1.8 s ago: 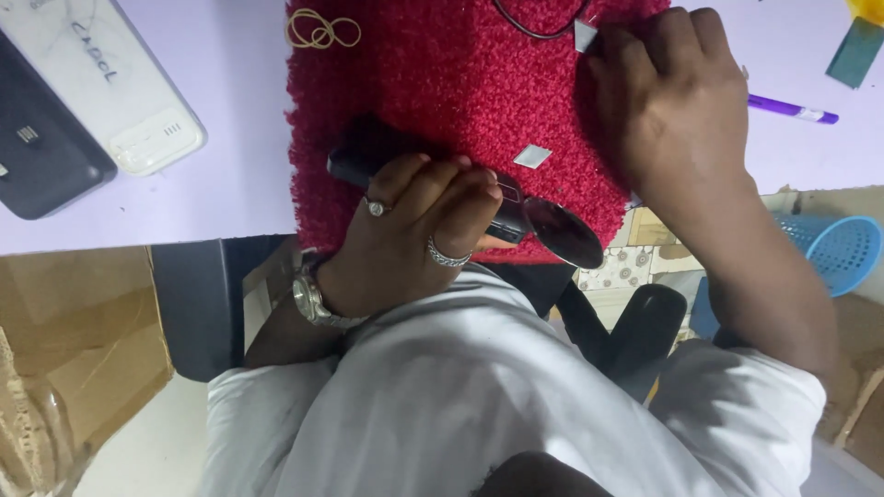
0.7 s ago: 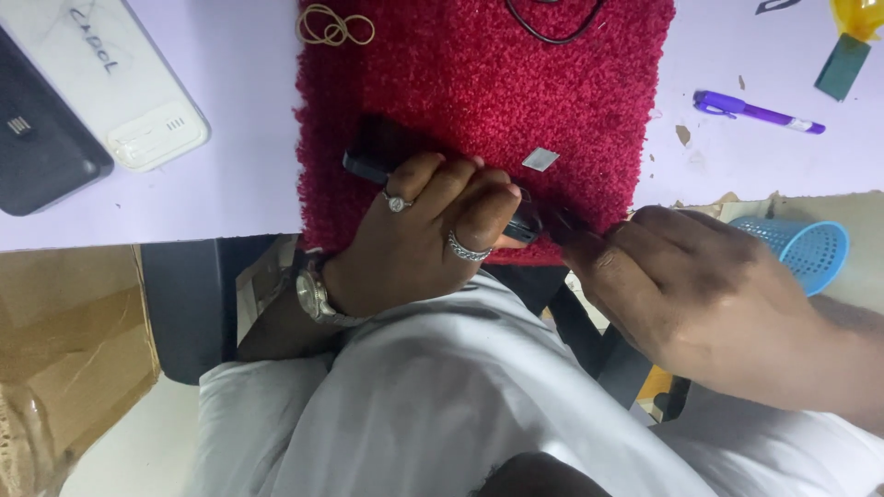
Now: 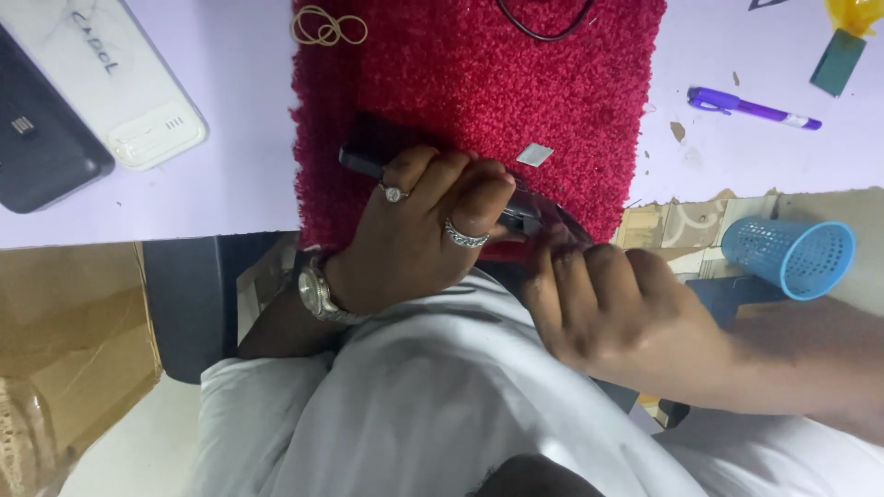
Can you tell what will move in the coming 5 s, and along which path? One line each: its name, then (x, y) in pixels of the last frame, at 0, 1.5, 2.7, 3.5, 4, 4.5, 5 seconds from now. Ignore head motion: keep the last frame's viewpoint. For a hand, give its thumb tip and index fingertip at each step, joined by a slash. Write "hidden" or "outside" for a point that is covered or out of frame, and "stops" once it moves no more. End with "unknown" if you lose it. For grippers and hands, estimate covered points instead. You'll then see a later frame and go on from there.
black power bank with white logo: (437, 182) (502, 197) (479, 185) (482, 180) (489, 171) (487, 171) (481, 176)
round black disc: (564, 225) (686, 176) (623, 182) (599, 146) (593, 126) (595, 111) (587, 116)
long metal cutter blade: hidden (617, 114) (590, 74) (578, 64) (577, 52) (569, 45) (569, 51)
left hand: (511, 202)/(506, 191) (563, 165)/(647, 36) (585, 68)/(490, 102) (581, 64)/(469, 98) (567, 58)/(475, 101) (552, 47)/(466, 94) (558, 55)/(471, 99)
right hand: (555, 243)/(566, 255) (729, 183)/(733, 162) (669, 159)/(688, 128) (647, 111)/(648, 96) (622, 80)/(644, 62) (615, 56)/(620, 44) (605, 72)/(615, 58)

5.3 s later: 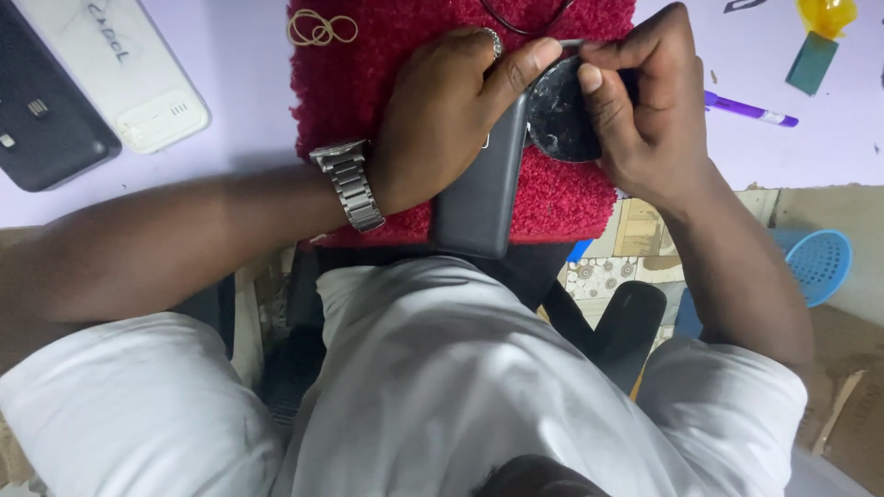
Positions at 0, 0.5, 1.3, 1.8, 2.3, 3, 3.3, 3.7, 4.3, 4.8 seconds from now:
black power bank with white logo: (479, 170) (478, 170) (482, 174) (483, 182) (479, 190) (488, 162) (479, 170) (467, 178) (463, 180) (462, 183)
round black disc: (579, 108) (579, 109) (591, 120) (588, 137) (581, 149) (592, 98) (587, 101) (571, 111) (561, 113) (556, 126)
long metal cutter blade: (561, 51) (566, 59) (575, 73) (568, 91) (561, 116) (558, 57) (540, 72) (532, 68) (525, 71) (526, 74)
left hand: (550, 52)/(473, 94) (535, 51)/(485, 97) (556, 148)/(503, 111) (554, 164)/(505, 117) (550, 172)/(510, 123) (561, 104)/(534, 93) (544, 64)/(457, 99) (528, 65)/(452, 98) (523, 65)/(450, 105) (524, 66)/(452, 112)
right hand: (597, 68)/(603, 56) (585, 58)/(598, 66) (600, 83)/(626, 46) (582, 65)/(596, 90) (567, 90)/(575, 113) (573, 112)/(588, 77) (569, 100)/(615, 57) (583, 103)/(602, 60) (569, 100)/(581, 63) (568, 113)/(582, 81)

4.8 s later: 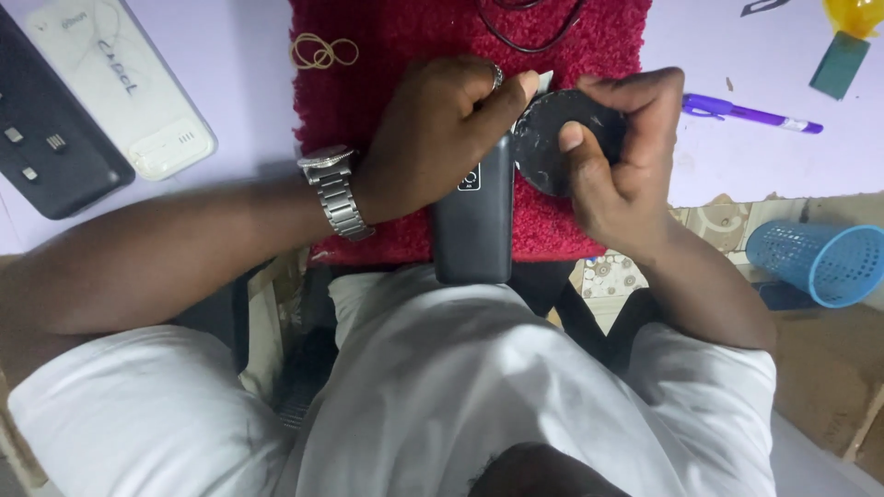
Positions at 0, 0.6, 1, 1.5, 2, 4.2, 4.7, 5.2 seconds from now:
black power bank with white logo: (471, 200) (478, 194) (483, 197) (480, 201) (477, 200) hidden hidden (376, 240)
round black disc: (568, 142) (578, 137) (590, 137) (598, 146) (642, 159) hidden hidden (441, 141)
long metal cutter blade: (536, 90) (540, 85) (544, 81) (524, 63) (518, 62) hidden hidden (367, 92)
blue cloth: (613, 249) (613, 249) (613, 249) (613, 249) (613, 249) (581, 232) (599, 232) (561, 249)
left hand: (534, 82)/(460, 129) (560, 87)/(525, 114) (541, 88)/(530, 109) (512, 27)/(518, 48) (517, 48)/(512, 54) unknown
right hand: (579, 130)/(595, 95) (581, 126)/(609, 89) (566, 118)/(585, 71) (556, 111)/(565, 69) (583, 100)/(574, 72) (593, 215)/(604, 216) (605, 209)/(624, 211) (604, 245)/(594, 254)

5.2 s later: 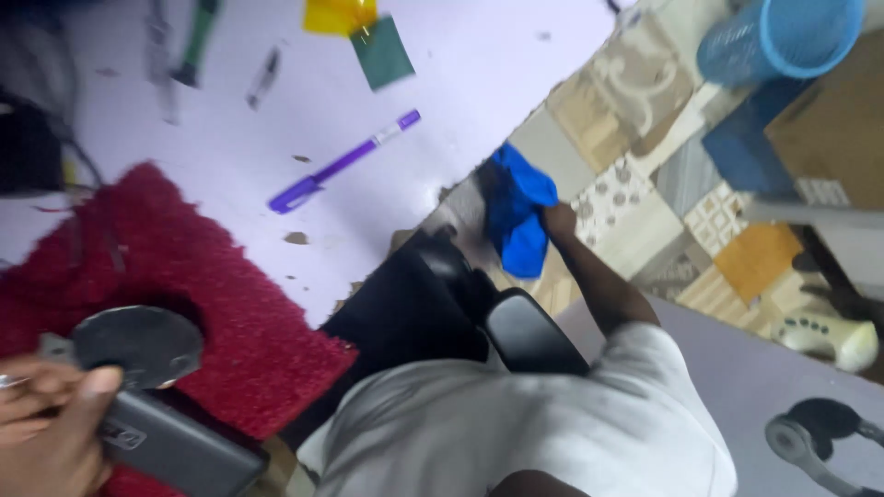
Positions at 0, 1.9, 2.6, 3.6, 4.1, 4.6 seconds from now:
black power bank with white logo: (177, 445) (97, 453) outside outside outside outside
round black disc: (138, 347) (150, 259) (138, 295) (111, 195) stops
long metal cutter blade: (58, 349) outside outside outside outside (1, 486)
left hand: (104, 372)/(75, 388) (1, 385)/outside outside outside outside outside
right hand: (537, 192)/(540, 203) outside outside outside outside/(45, 493) outside

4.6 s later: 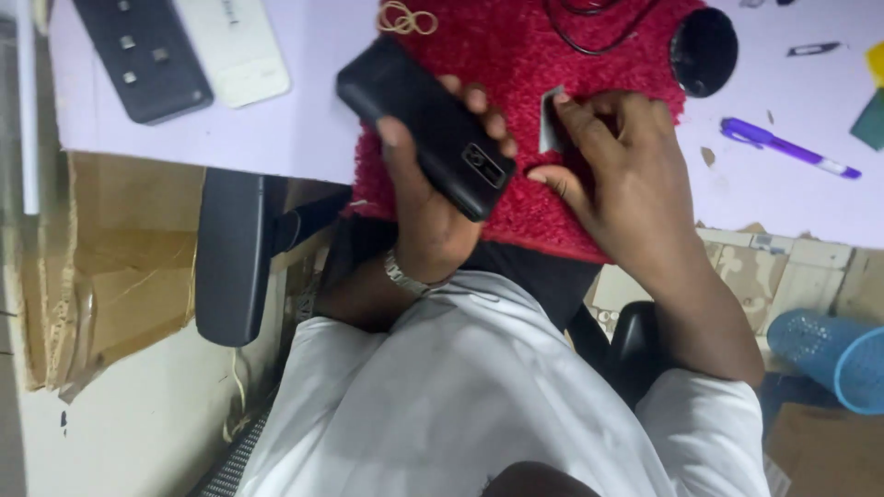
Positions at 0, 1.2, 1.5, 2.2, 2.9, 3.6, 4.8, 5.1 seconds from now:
black power bank with white logo: (425, 127) (424, 134) (422, 132) (436, 134) (474, 115) (480, 128) (474, 141) (468, 168)
long metal cutter blade: (551, 120) (511, 223) (496, 222) (533, 203) (572, 183) (586, 181) (555, 218) (531, 205)
left hand: (386, 127)/(455, 88) (390, 136)/(447, 95) (388, 133)/(446, 93) (416, 166)/(466, 97) (477, 134)/(460, 109) (465, 138)/(459, 119) (489, 185)/(445, 91) (518, 205)/(432, 130)
right hand: (529, 174)/(560, 93) (525, 228)/(524, 225) (514, 219)/(519, 225) (497, 221)/(481, 226) (588, 195)/(598, 183) (603, 194)/(605, 183) (564, 225)/(576, 213) (538, 213)/(547, 206)

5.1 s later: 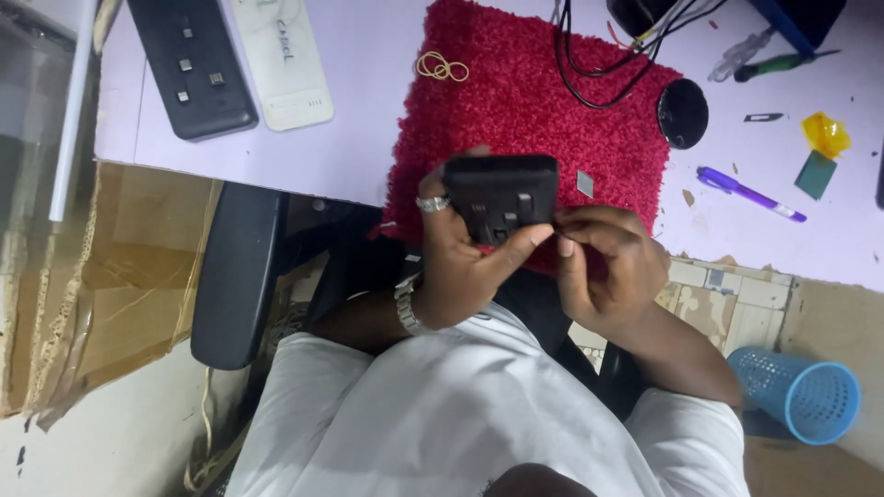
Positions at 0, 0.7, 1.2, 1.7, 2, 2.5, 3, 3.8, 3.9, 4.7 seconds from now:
black power bank with white logo: (500, 197) (533, 233) (505, 171) (460, 168) (451, 170) (453, 169) (493, 163) (444, 188) (436, 199) (437, 199)
long metal cutter blade: (558, 231) (568, 254) (548, 259) (529, 275) (530, 277) (525, 268) (528, 274) hidden hidden (536, 250)
left hand: (543, 231)/(471, 163) (553, 243)/(505, 193) (485, 155)/(554, 151) (443, 178)/(503, 157) (442, 195)/(473, 125) (444, 197)/(497, 155) (485, 185)/(540, 175) (438, 213)/(479, 166) (438, 238)/(467, 171) (465, 246)/(471, 184)
right hand: (562, 238)/(569, 233) (576, 267)/(585, 257) (564, 264)/(563, 256) (545, 267)/(544, 267) (546, 265)/(546, 271) (551, 264)/(540, 267) (559, 268)/(541, 272) (535, 275)/(540, 268) (537, 285)/(531, 264) (541, 255)/(549, 250)

